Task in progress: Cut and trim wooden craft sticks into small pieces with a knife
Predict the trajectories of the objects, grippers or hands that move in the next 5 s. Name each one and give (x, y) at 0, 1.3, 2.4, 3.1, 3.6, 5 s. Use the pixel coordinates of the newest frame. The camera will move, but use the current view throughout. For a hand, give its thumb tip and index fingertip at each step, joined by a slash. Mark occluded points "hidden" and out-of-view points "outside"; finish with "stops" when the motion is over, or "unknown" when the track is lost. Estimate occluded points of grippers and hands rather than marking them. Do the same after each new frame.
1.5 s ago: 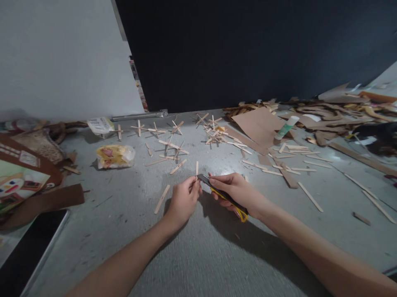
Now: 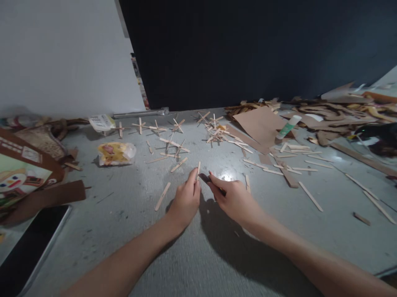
yellow and black utility knife: (216, 188) (217, 191) (234, 197) (210, 207) (213, 206) (208, 205)
left hand: (198, 181)/(200, 170) (199, 183)/(202, 172) (198, 187)/(209, 175) (195, 176)/(195, 175) (196, 176)/(197, 176) (192, 175)/(191, 184)
right hand: (211, 184)/(204, 183) (206, 186)/(206, 197) (214, 184)/(214, 190) (197, 199)/(193, 184) (201, 192)/(199, 193) (199, 194)/(193, 178)

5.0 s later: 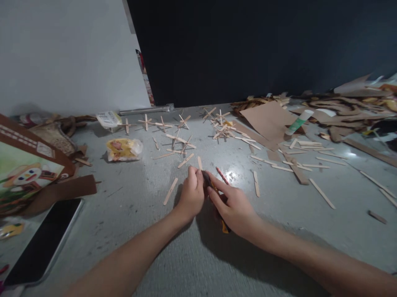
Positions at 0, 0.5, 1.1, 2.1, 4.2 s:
yellow and black utility knife: (216, 200) (224, 200) (232, 197) (227, 199) (229, 172)
wooden craft stick: (200, 166) (202, 164) (204, 165) (202, 166) (216, 170)
right hand: (208, 188)/(200, 174) (210, 183)/(215, 194) (213, 182)/(223, 193) (209, 182)/(219, 195) (211, 173)/(217, 176)

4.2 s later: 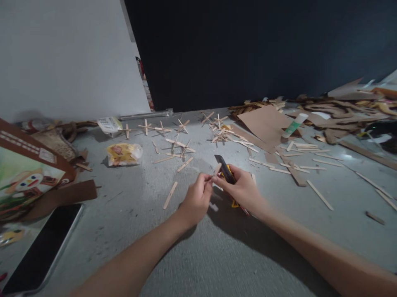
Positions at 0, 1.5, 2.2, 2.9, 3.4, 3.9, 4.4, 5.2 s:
yellow and black utility knife: (228, 175) (226, 179) (229, 177) (220, 185) (221, 186) (220, 187) (218, 187) (210, 184)
wooden craft stick: (215, 173) (210, 186) (210, 177) (196, 170) (198, 171) (198, 171) (199, 172) (188, 170)
right hand: (210, 176)/(217, 179) (210, 188)/(226, 193) (213, 176)/(228, 191) (217, 184)/(209, 185) (217, 186)/(207, 186) (216, 187)/(206, 186) (217, 191)/(206, 180) (218, 195)/(204, 181)

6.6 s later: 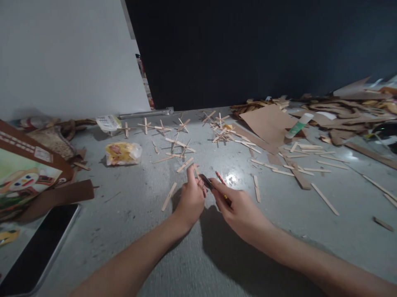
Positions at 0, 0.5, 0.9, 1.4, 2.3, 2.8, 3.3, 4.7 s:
yellow and black utility knife: (217, 191) (216, 192) (221, 187) (225, 177) (235, 168) (234, 168) (225, 176) (225, 184)
wooden craft stick: (197, 174) (197, 174) (195, 171) (196, 170) (218, 178) (213, 175) (201, 175) (206, 167)
left hand: (204, 182)/(201, 168) (203, 183)/(201, 168) (203, 177)/(197, 163) (206, 175)/(198, 172) (221, 183)/(217, 195) (209, 172)/(208, 183) (212, 176)/(210, 179) (202, 176)/(208, 180)
right hand: (213, 194)/(203, 190) (214, 195)/(204, 187) (219, 190)/(207, 182) (218, 178)/(215, 180) (223, 171)/(223, 174) (220, 170)/(225, 178) (213, 178)/(216, 186) (219, 182)/(210, 174)

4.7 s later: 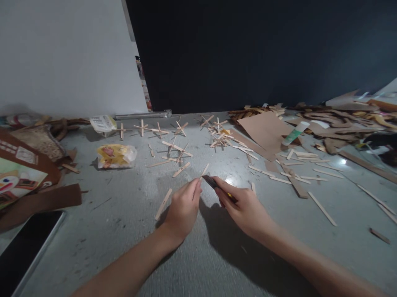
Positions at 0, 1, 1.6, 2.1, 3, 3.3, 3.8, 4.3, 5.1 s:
yellow and black utility knife: (223, 191) (222, 202) (223, 191) (222, 192) (222, 194) (221, 195) (219, 196) (219, 208) (221, 207)
left hand: (199, 183)/(205, 187) (198, 183)/(203, 187) (201, 181)/(202, 193) (201, 182)/(201, 196) (198, 183)/(202, 192) (197, 184)/(202, 192) (197, 184)/(202, 193) stops
right hand: (217, 190)/(208, 181) (210, 190)/(202, 187) (215, 189)/(206, 186) (215, 190)/(206, 184) (215, 192)/(206, 184) (213, 191)/(203, 190) (210, 192)/(201, 191) (205, 190)/(199, 188) (210, 192)/(199, 181)

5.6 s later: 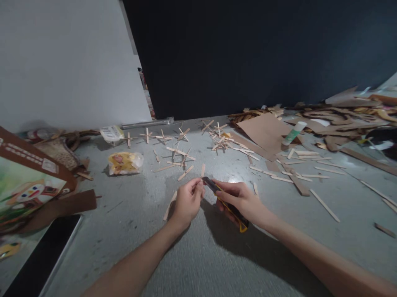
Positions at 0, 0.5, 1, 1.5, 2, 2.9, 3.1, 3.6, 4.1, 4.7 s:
yellow and black utility knife: (226, 204) (228, 183) (225, 187) (224, 193) (221, 205) (225, 197) (230, 186) (229, 189) (225, 206) (229, 197)
wooden craft stick: (202, 172) (207, 176) (210, 190) (212, 194) (207, 190) (210, 195) (211, 193) (208, 189) (204, 187) (210, 183)
red pencil: hidden hidden hidden (220, 183) (220, 183) (220, 183) (230, 213) (212, 224) stops
left hand: (207, 179)/(204, 190) (208, 181)/(208, 187) (211, 193)/(213, 200) (214, 194)/(207, 203) (214, 189)/(207, 202) (215, 189)/(207, 204) (209, 180)/(205, 199) (207, 179)/(206, 197) (209, 182)/(209, 198) (215, 189)/(215, 195)
right hand: (213, 193)/(204, 181) (216, 185)/(212, 183) (216, 189)/(216, 189) (224, 193)/(215, 191) (227, 202)/(215, 200) (222, 198)/(219, 197) (217, 188)/(226, 200) (213, 193)/(220, 202) (228, 204)/(215, 201) (218, 195)/(220, 201)

